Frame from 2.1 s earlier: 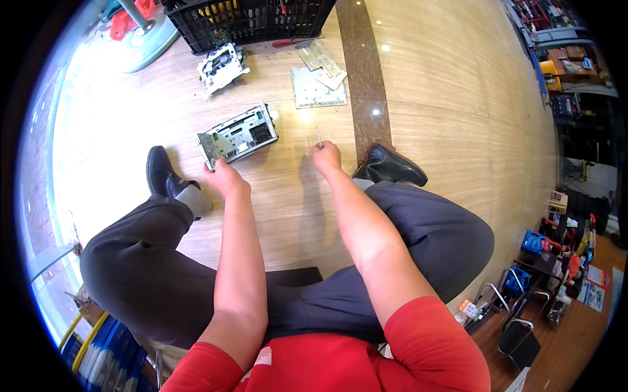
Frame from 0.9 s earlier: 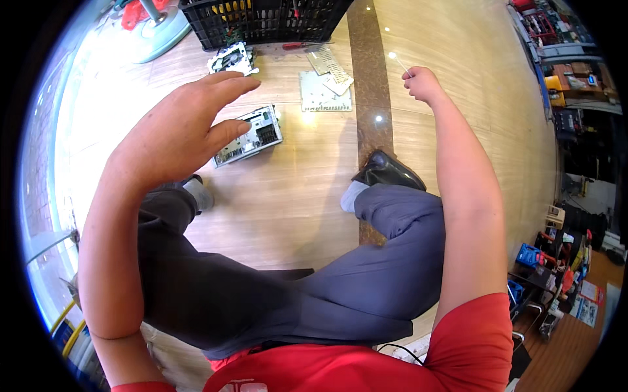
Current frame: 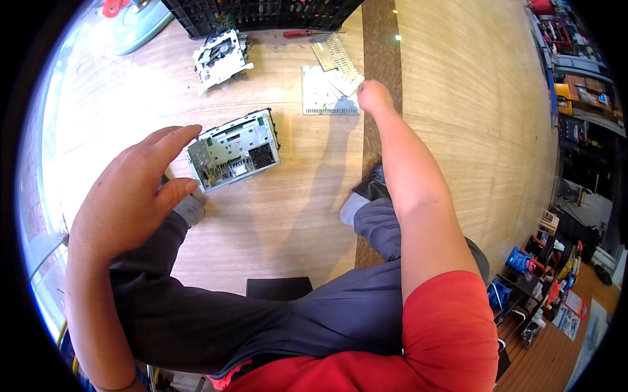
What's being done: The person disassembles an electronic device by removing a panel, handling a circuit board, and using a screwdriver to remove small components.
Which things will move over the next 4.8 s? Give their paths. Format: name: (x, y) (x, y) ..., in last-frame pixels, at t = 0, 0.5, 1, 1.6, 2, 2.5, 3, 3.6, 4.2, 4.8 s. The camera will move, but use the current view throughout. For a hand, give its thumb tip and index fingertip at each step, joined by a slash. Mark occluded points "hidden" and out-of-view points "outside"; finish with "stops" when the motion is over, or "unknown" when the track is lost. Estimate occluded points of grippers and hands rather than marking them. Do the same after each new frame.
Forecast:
perforated metal cover panel: (335, 59) (335, 59) (331, 55) (332, 54) (340, 54) (221, 152) (177, 142) (228, 151) (232, 148) (234, 144)
green-handled screwdriver: (387, 84) (369, 86) (371, 83) (373, 79) (376, 76) (370, 78) (608, 281) hidden (560, 124) (534, 104)
left hand: (186, 188)/(193, 129) (218, 209)/(232, 146) (196, 184)/(206, 123) (188, 158)/(192, 108) (174, 145)/(176, 102) (184, 114)/(186, 74) (152, 141)/(155, 131) (190, 146)/(192, 140) (196, 140)/(200, 136) (199, 141)/(197, 135)
right hand: (362, 93)/(362, 90) (365, 92)/(367, 94) (343, 78)/(354, 79) (343, 74)/(358, 75) (358, 71)/(359, 77) (331, 98)/(338, 97) (573, 267)/(592, 165) unknown

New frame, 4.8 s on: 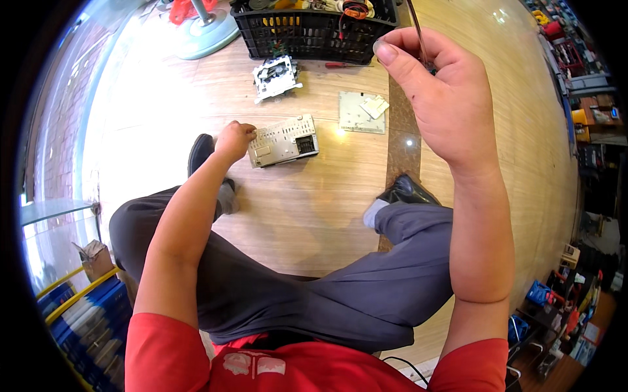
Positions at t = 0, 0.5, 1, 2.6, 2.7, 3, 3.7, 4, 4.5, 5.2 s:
green-handled screwdriver: (423, 47) (422, 52) (425, 53) (382, 113) (380, 116) (367, 131) (362, 119) (358, 114) (347, 112) (332, 82)
left hand: (252, 135)/(251, 131) (255, 134)/(254, 131) (259, 139)/(255, 131) (259, 144)/(270, 111) (258, 145)/(268, 113) (255, 150)/(267, 119) (265, 155)/(276, 123) (270, 158)/(282, 127) (261, 159)/(271, 129) (261, 106)/(261, 111)
right hand: (382, 50)/(382, 50) (382, 54)/(383, 61) (385, 53)/(386, 59) (380, 121)/(381, 121) (380, 123)/(380, 123) (367, 135)/(369, 135) (358, 126)/(360, 126) (356, 120)/(357, 121) (350, 117)/(351, 117) (320, 81)/(317, 84)

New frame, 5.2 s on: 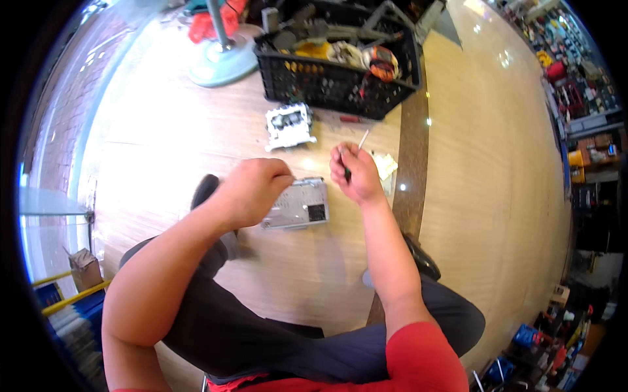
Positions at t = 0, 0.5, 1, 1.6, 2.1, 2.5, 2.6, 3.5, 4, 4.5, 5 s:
green-handled screwdriver: (355, 152) (338, 183) (316, 227) hidden hidden hidden hidden hidden hidden hidden (275, 213)
left hand: (286, 180)/(284, 182) (307, 177)/(306, 193) (296, 182)/(295, 205) (267, 156)/(259, 167) (257, 137)/(254, 154) (257, 142)/(254, 152) (261, 141)/(257, 149) (264, 152)/(253, 160) (266, 158)/(252, 160) (263, 159)/(254, 160) (258, 160)/(249, 157)
right hand: (343, 149)/(340, 152) (312, 188)/(313, 183) (294, 202)/(297, 201) (291, 197)/(294, 197) (280, 214)/(284, 211) (280, 215)/(284, 212) (280, 214)/(284, 211) (277, 214)/(280, 211) stops

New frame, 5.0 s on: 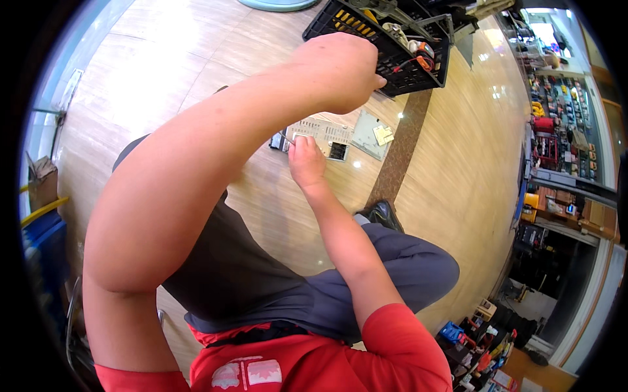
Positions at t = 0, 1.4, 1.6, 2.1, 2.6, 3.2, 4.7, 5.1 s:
metal car stereo chassis: (334, 151) (334, 151) (334, 151) (334, 151) (334, 151) (334, 151) (334, 151) (310, 153)
green-handled screwdriver: (290, 142) (288, 141) (288, 140) (287, 139) (284, 136) (285, 136) (311, 152) (319, 145)
left hand: (378, 81)/(355, 75) (364, 83)/(353, 64) (364, 84)/(352, 65) unknown
right hand: (290, 147)/(296, 145) (289, 147)/(294, 145) (288, 147)/(294, 146) (288, 147)/(293, 145) (291, 146)/(294, 145) (288, 146)/(293, 146) (319, 156)/(319, 152) (322, 150)/(322, 144)

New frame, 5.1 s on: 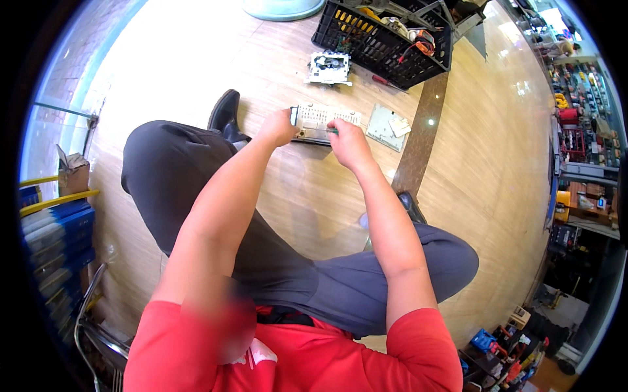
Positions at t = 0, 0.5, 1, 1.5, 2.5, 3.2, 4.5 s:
green-handled screwdriver: (327, 130) (318, 133) (317, 132) (313, 131) stops
right hand: (330, 135)/(330, 130) (320, 138)/(321, 134) (318, 136)/(320, 131) (318, 137)/(318, 132) (315, 134)/(313, 126) (321, 138)/(318, 132) (319, 141)/(318, 141)

